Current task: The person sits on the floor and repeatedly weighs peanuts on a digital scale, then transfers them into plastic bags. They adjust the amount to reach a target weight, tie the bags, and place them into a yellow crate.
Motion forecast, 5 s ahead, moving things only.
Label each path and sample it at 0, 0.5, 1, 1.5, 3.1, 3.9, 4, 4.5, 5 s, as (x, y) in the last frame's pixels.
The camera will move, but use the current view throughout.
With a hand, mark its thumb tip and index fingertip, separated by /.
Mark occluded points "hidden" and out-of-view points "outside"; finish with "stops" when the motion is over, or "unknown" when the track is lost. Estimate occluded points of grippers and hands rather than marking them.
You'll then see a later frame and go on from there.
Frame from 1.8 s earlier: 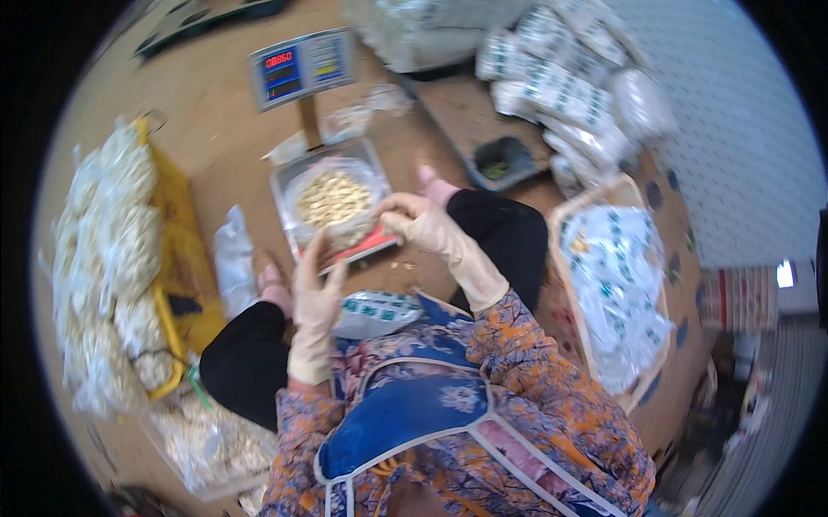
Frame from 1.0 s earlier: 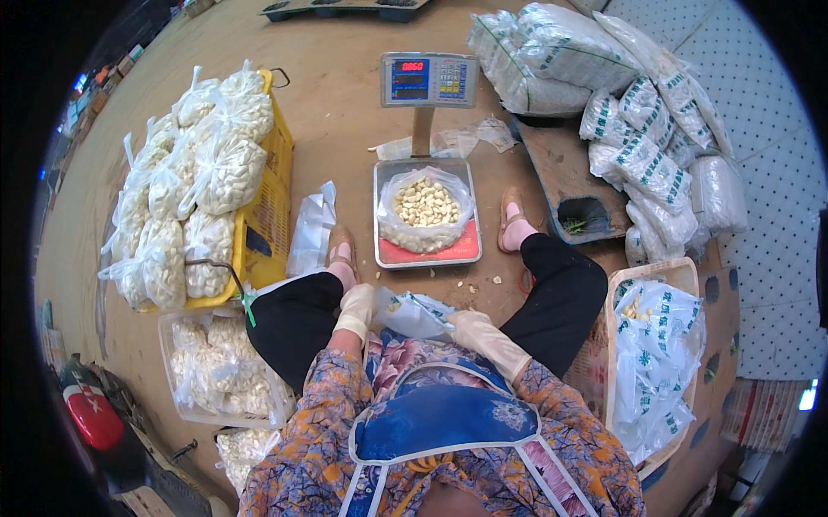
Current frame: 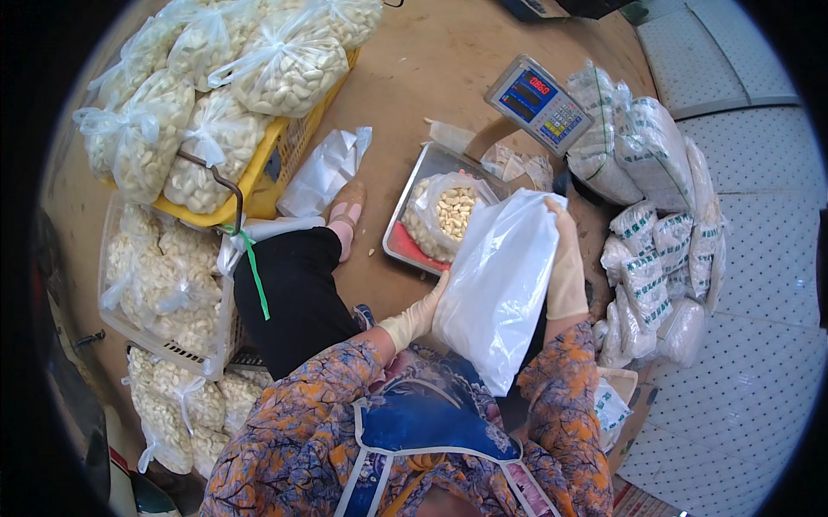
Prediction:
white bag with green print: (501, 284) (496, 273) (505, 273) (506, 293) (435, 320) (445, 316) stops
left hand: (457, 269)/(484, 279) (456, 275)/(475, 280) (464, 280)/(481, 282) (468, 316)/(477, 297) (411, 293)/(402, 286) (430, 281)/(429, 260) (428, 278)/(426, 258) (430, 252)/(421, 228) (437, 279)/(435, 253)
right hand: (550, 201)/(533, 205) (514, 193)/(504, 202) (514, 193)/(506, 199) (535, 210)/(527, 211) (479, 253)/(479, 238) (454, 213)/(454, 214) (463, 213)/(463, 215) (662, 347)/(667, 338) (437, 228)/(461, 203)

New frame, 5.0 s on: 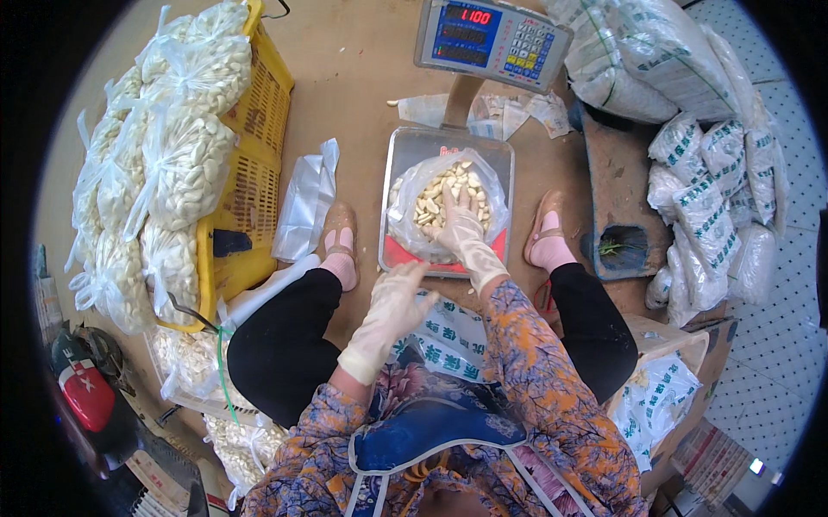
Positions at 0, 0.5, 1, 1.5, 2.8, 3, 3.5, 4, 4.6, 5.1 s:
white bag with green print: (449, 339) (449, 339) (449, 339) (449, 339) (441, 334) (430, 325) (443, 330) (448, 329) (444, 338) (433, 346)
handful of garlic cloves: hidden hidden hidden hidden hidden hidden (471, 193) (488, 234) (448, 321) (407, 357)
left hand: (434, 296)/(426, 265) (426, 315)/(424, 280) (423, 319)/(419, 283) (361, 275)/(363, 233) (431, 380)/(424, 349) (451, 389)/(446, 347) (443, 380)/(433, 359) (417, 356)/(418, 355) (408, 352)/(404, 345) (371, 351)/(371, 345)
right hand: (432, 225)/(453, 185) (468, 201)/(467, 193) (468, 225)/(470, 219) (464, 227)/(466, 222) (451, 214)/(473, 182) (431, 215)/(459, 172) (457, 196)/(465, 184) (477, 219)/(476, 213) (434, 320)/(427, 307) (395, 371)/(389, 357)

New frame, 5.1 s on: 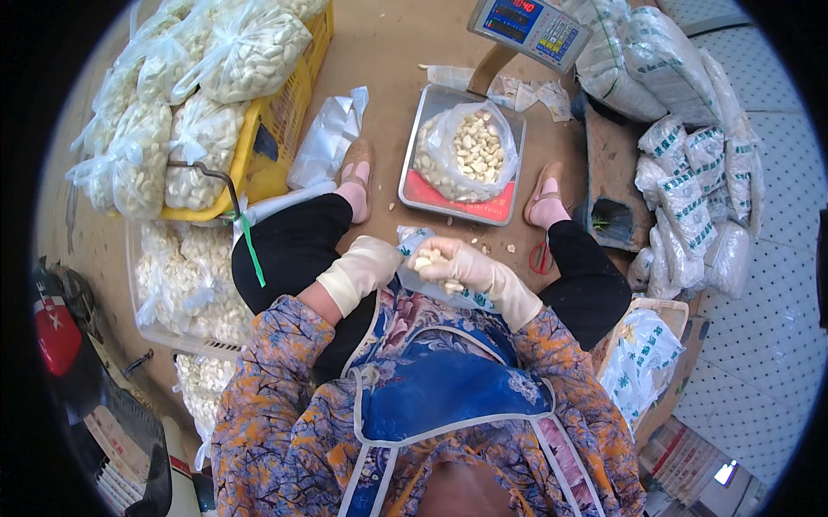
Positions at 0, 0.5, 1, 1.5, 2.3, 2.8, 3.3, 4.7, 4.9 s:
clear plastic bag of peeled garlic: (466, 153) (466, 153) (466, 153) (466, 153) (466, 153) (466, 153) (470, 152) (503, 382) (505, 364)
white bag with green print: (440, 282) (449, 281) (439, 280) (437, 266) (448, 265) (430, 282) (430, 282) hidden hidden
handful of garlic cloves: (433, 264) (434, 263) (439, 265) (451, 270) hidden hidden hidden hidden hidden
left hand: (385, 272)/(384, 269) (404, 263)/(404, 262) (420, 274)/(417, 274) (422, 286)/(419, 285) (435, 286)/(431, 286) (432, 150)/(404, 144) (447, 141)/(442, 139) (553, 321)/(548, 311) (551, 306)/(552, 301)
right hand: (421, 276)/(413, 266) (423, 282)/(423, 275) (429, 279)/(426, 275) (436, 269)/(438, 274) (433, 272)/(425, 265) (445, 255)/(441, 252) (504, 159)/(508, 159) (550, 348)/(558, 311) (549, 310)/(562, 299)

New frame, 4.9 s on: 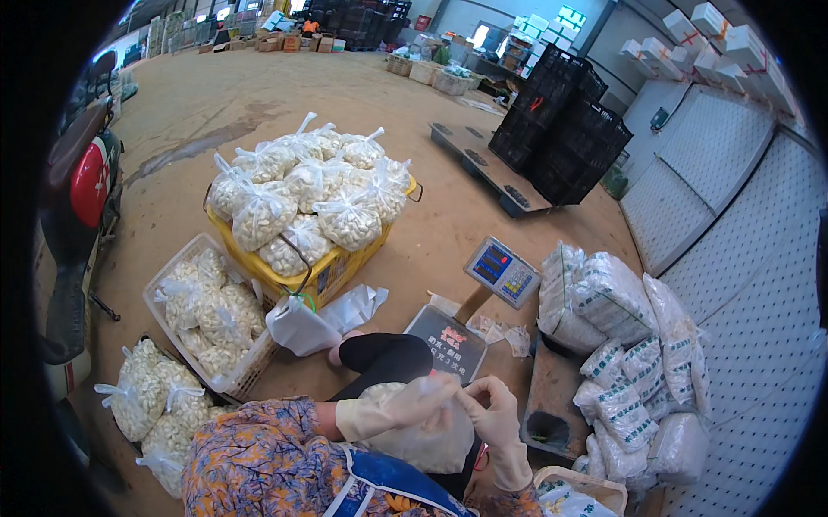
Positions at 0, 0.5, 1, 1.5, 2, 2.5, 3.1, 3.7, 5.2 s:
clear plastic bag of peeled garlic: (420, 433) (424, 435) (430, 434) (432, 425) (430, 425) (428, 432) (432, 435) (420, 422) (302, 232)
left hand: (456, 386)/(460, 397) (449, 401)/(464, 392) (409, 426)/(408, 415) (427, 411)/(433, 428) (408, 393)/(407, 412) (429, 380)/(433, 404) (456, 406)/(463, 403) (406, 455)/(391, 460) (296, 239)/(294, 231)
right hand: (457, 398)/(466, 393) (462, 398)/(450, 396) (476, 396)/(473, 408) (480, 374)/(467, 383) (480, 384)/(471, 394) (440, 406)/(443, 405) (433, 397)/(427, 391) (451, 387)/(453, 394) (487, 393)/(481, 387)

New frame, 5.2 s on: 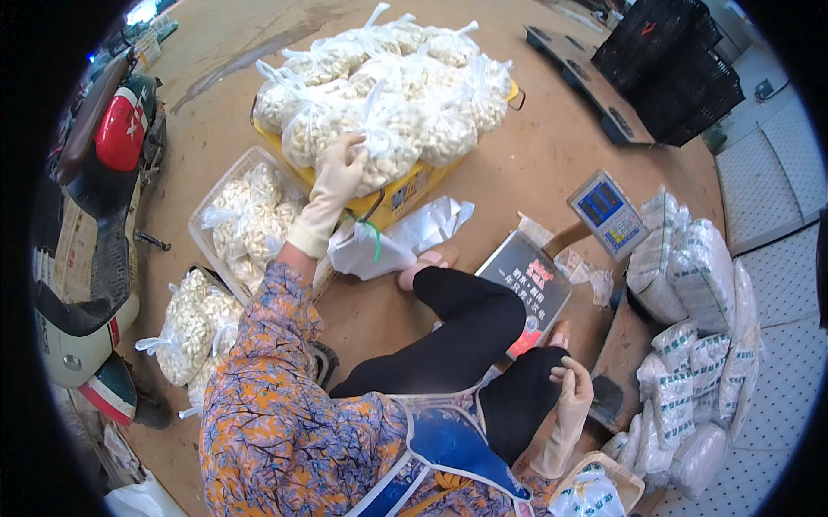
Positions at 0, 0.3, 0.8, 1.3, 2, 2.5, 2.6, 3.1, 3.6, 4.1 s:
empty clear plastic bag: (431, 224) (431, 224) (431, 224) (433, 227) (453, 227) (562, 277) (563, 278) (562, 259) (572, 277) (582, 280)
left hand: (367, 155)/(365, 145) (389, 266)/(388, 274) (420, 236)/(411, 223) (406, 245)/(399, 219) (448, 211)/(451, 211) (561, 235)/(565, 239) (556, 238)/(559, 243) (542, 204)/(540, 203) (569, 287)/(586, 253) (570, 299)/(568, 297)
right hand: (569, 370)/(565, 360) (557, 362)/(552, 352) (563, 336)/(558, 326) (527, 325)/(526, 312) (530, 314)/(530, 305) (601, 307)/(586, 304) (601, 311)/(578, 303) (581, 296)/(576, 292) (579, 288)/(572, 290) (581, 289)/(575, 289)

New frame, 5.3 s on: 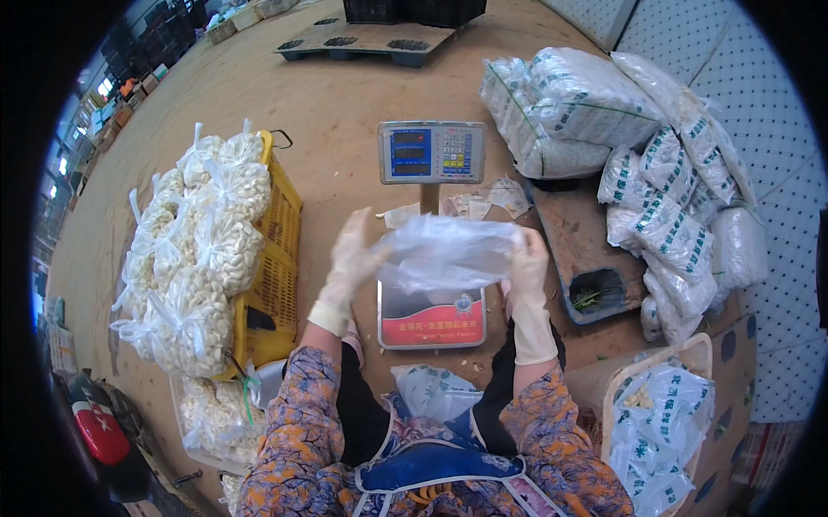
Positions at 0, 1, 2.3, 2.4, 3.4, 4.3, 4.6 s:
white bag with green print: (436, 392) (436, 392) (436, 392) (436, 392) (436, 392) (430, 391) (440, 327)
empty clear plastic bag: (449, 252) (340, 311) (381, 283) (380, 286) (413, 282) (344, 351) (344, 351)
left hand: (381, 244)/(369, 218) (337, 240)/(348, 222) (414, 314)/(411, 299) (428, 325)/(428, 309) (439, 331)/(437, 312) (377, 314)/(403, 315) (390, 331)/(417, 332)
right hand: (510, 233)/(506, 235) (471, 285)/(470, 270) (469, 298)/(474, 282) (468, 303)/(472, 288) (456, 326)/(461, 310) (467, 398)/(464, 402) (463, 333)/(466, 309)

